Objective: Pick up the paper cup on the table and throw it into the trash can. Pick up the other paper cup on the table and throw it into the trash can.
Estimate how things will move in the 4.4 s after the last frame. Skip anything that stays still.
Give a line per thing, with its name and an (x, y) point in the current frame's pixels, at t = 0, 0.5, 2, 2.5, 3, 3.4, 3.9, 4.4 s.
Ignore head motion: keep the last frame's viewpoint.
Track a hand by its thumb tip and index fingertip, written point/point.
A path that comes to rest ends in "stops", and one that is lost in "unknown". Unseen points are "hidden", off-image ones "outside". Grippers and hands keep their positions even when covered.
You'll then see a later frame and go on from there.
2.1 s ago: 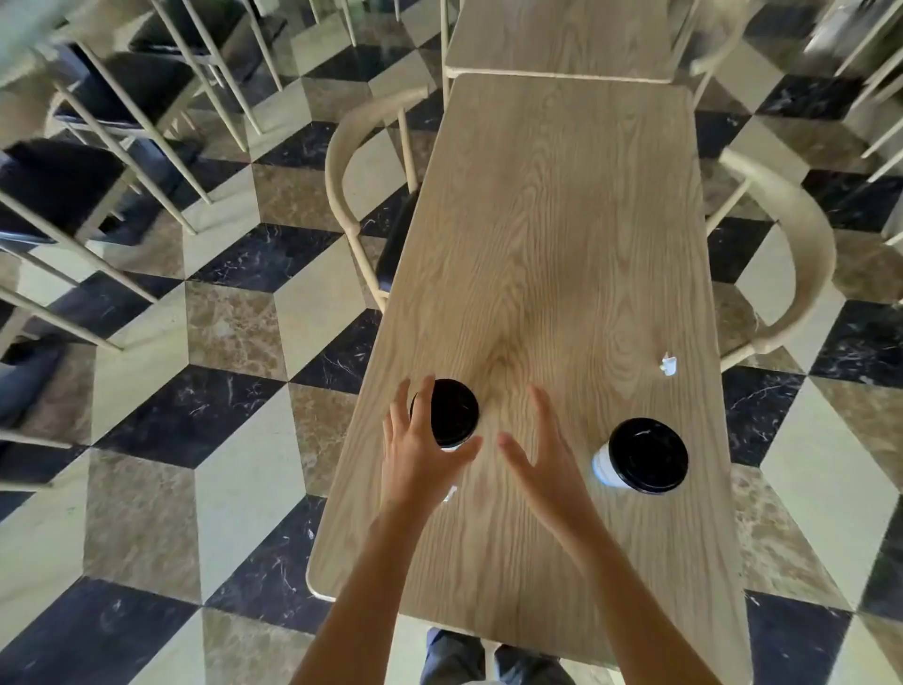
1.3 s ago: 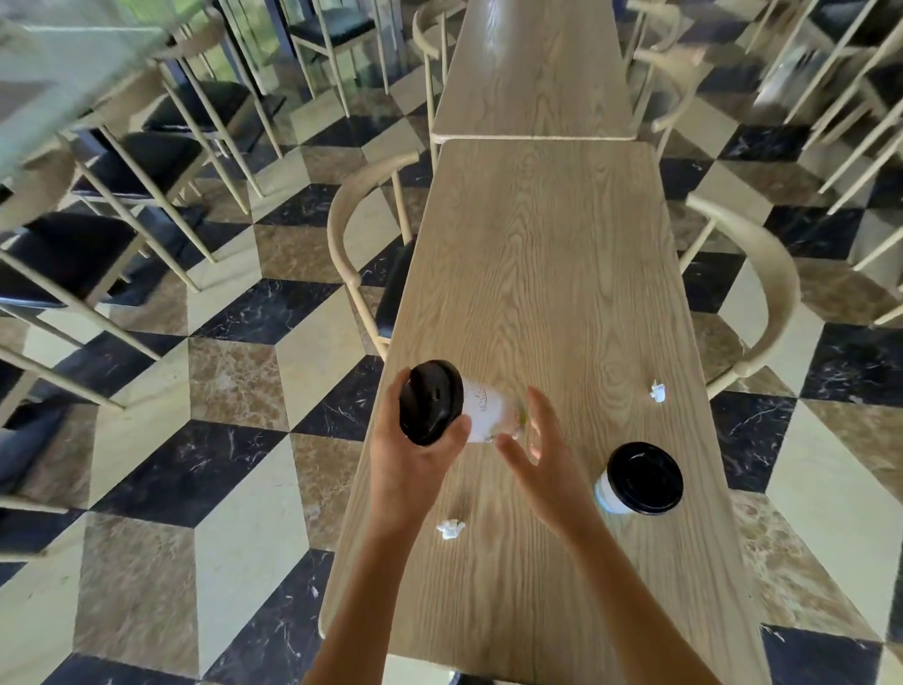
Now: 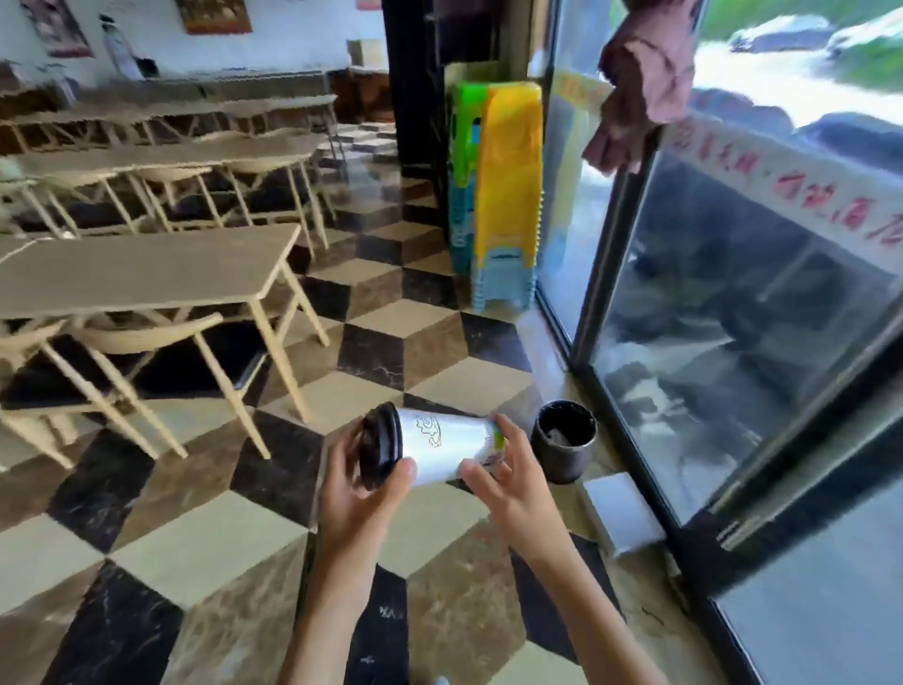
white paper cup with black lid and green mark: (432, 446) (589, 327) (566, 410) (577, 363) hidden hidden hidden hidden
left hand: (413, 469)/(380, 416) (575, 327)/(558, 309) (567, 404)/(552, 401) (574, 347)/(561, 343) (583, 185)/(568, 171) (542, 148)/(515, 140) (371, 221)/(321, 228) outside
right hand: (461, 460)/(489, 414) (603, 353)/(626, 338) (578, 418)/(581, 420) (591, 358)/(600, 361) (599, 195)/(607, 185) (569, 144)/(570, 135) (399, 195)/(377, 179) outside

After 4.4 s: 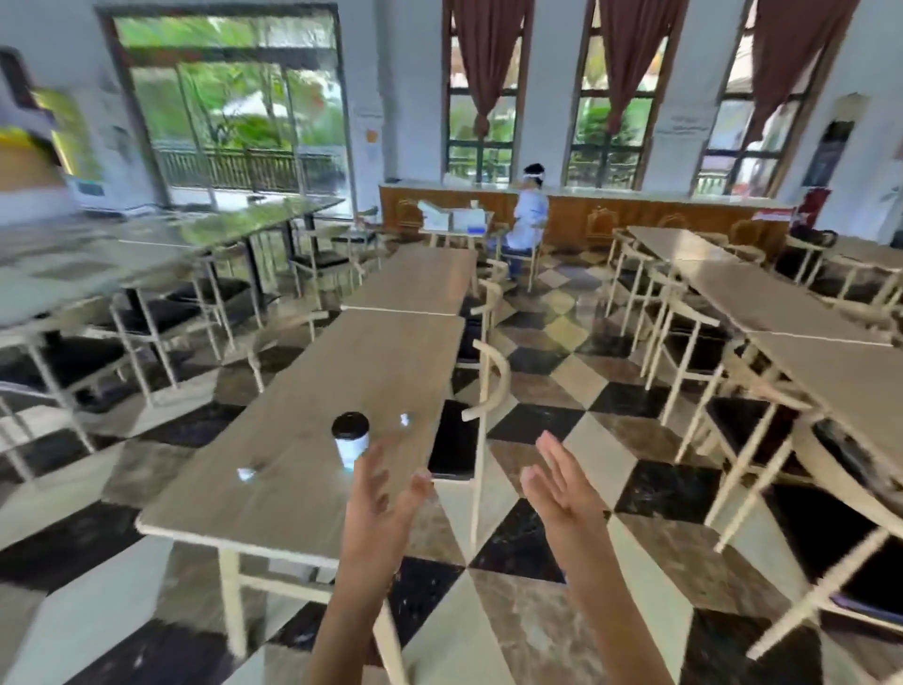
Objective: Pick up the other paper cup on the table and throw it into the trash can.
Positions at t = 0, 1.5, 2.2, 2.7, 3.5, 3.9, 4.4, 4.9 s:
white paper cup with black lid: (351, 439) (349, 419) (375, 392) (561, 457) hidden hidden hidden outside
left hand: (423, 470)/(392, 434) (365, 423)/(338, 410) (373, 380)/(364, 375) (554, 441)/(554, 425) unknown
right hand: (524, 469)/(538, 430) (366, 423)/(379, 425) (392, 407)/(399, 397) (576, 482)/(598, 488) unknown

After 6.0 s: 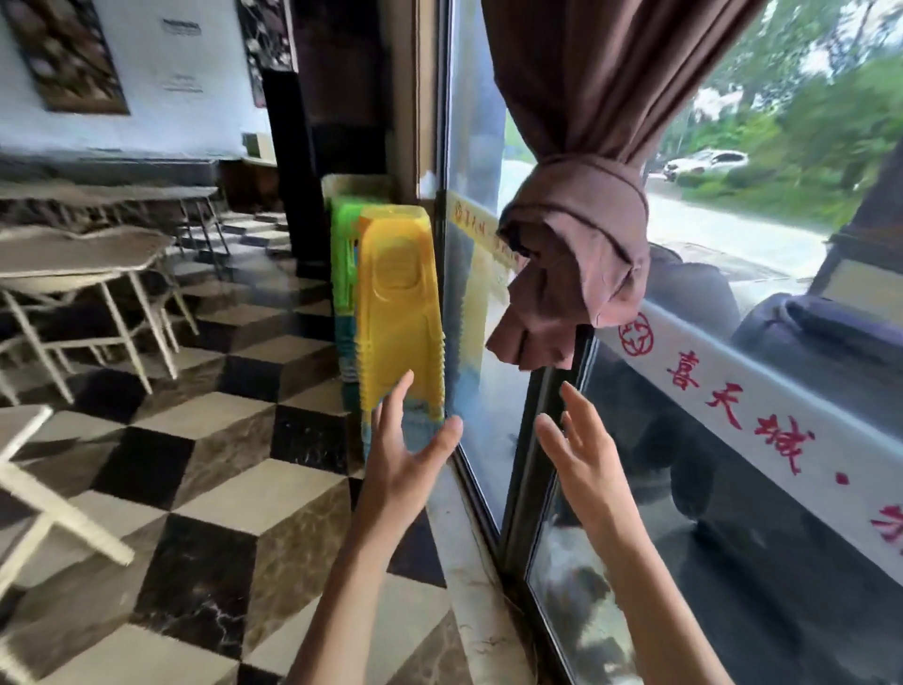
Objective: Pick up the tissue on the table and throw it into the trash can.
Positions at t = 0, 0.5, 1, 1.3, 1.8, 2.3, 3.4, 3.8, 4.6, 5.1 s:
left hand: (455, 420)/(414, 365) outside unknown
right hand: (537, 416)/(558, 376) (151, 618)/(210, 467) unknown

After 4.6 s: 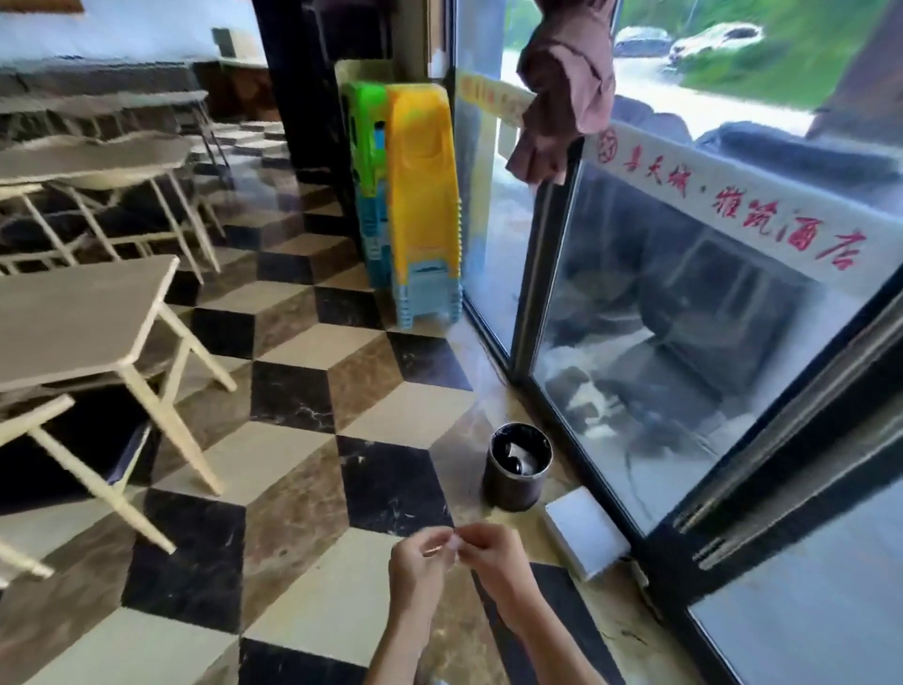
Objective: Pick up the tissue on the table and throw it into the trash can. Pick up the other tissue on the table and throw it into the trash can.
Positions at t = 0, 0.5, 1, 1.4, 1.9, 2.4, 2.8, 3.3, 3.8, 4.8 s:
crumpled white tissue: (453, 547) (537, 416) (546, 399) (533, 429) (525, 442) hidden hidden hidden hidden hidden
left hand: (458, 542)/(458, 538) (540, 418)/(543, 414) (549, 398)/(552, 391) (534, 427)/(536, 423) (525, 438)/(525, 437) (524, 388)/(525, 385) (539, 277)/(537, 272) (516, 203)/(505, 195) (311, 274)/(285, 265) unknown
right hand: (455, 554)/(457, 563) (534, 416)/(528, 415) (546, 397)/(545, 395) (532, 427)/(529, 424) (531, 441)/(530, 438) (550, 397)/(548, 391) (556, 273)/(558, 274) (539, 196)/(537, 189) (345, 251)/(330, 245) unknown

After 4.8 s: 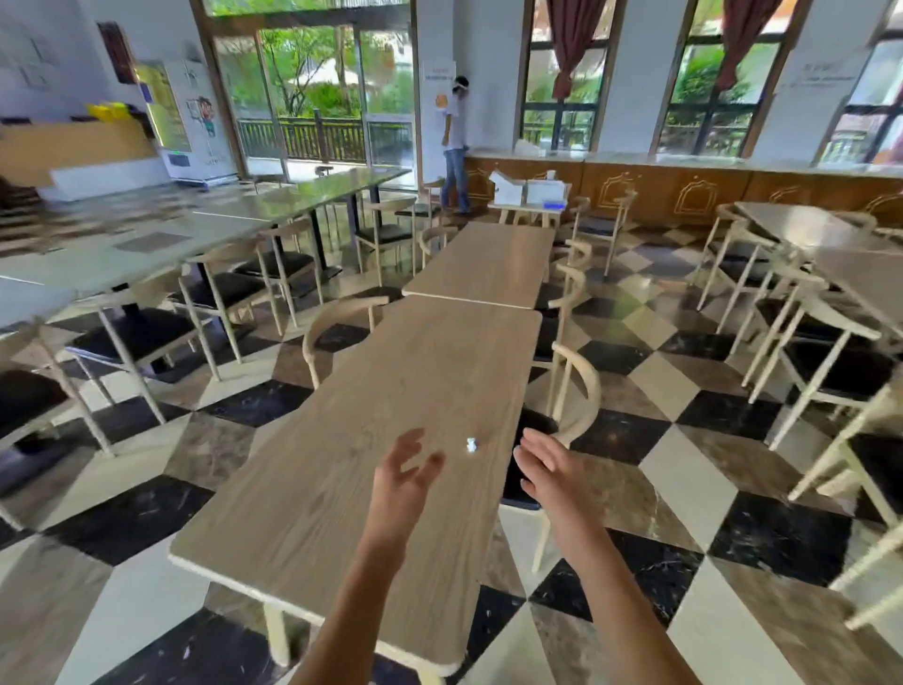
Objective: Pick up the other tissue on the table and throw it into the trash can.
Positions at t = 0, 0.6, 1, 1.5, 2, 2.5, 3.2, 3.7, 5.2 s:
small crumpled white tissue: (470, 443) (470, 443) (470, 443) (469, 438) (569, 450) outside hidden hidden hidden
left hand: (442, 451)/(428, 428) (460, 410)/(453, 405) (461, 432)/(462, 432) (466, 431)/(472, 425) (566, 443)/(573, 440) outside unknown
right hand: (512, 446)/(516, 426) (486, 410)/(487, 405) (476, 425)/(475, 423) (471, 435)/(464, 428) (569, 447)/(559, 433) outside unknown

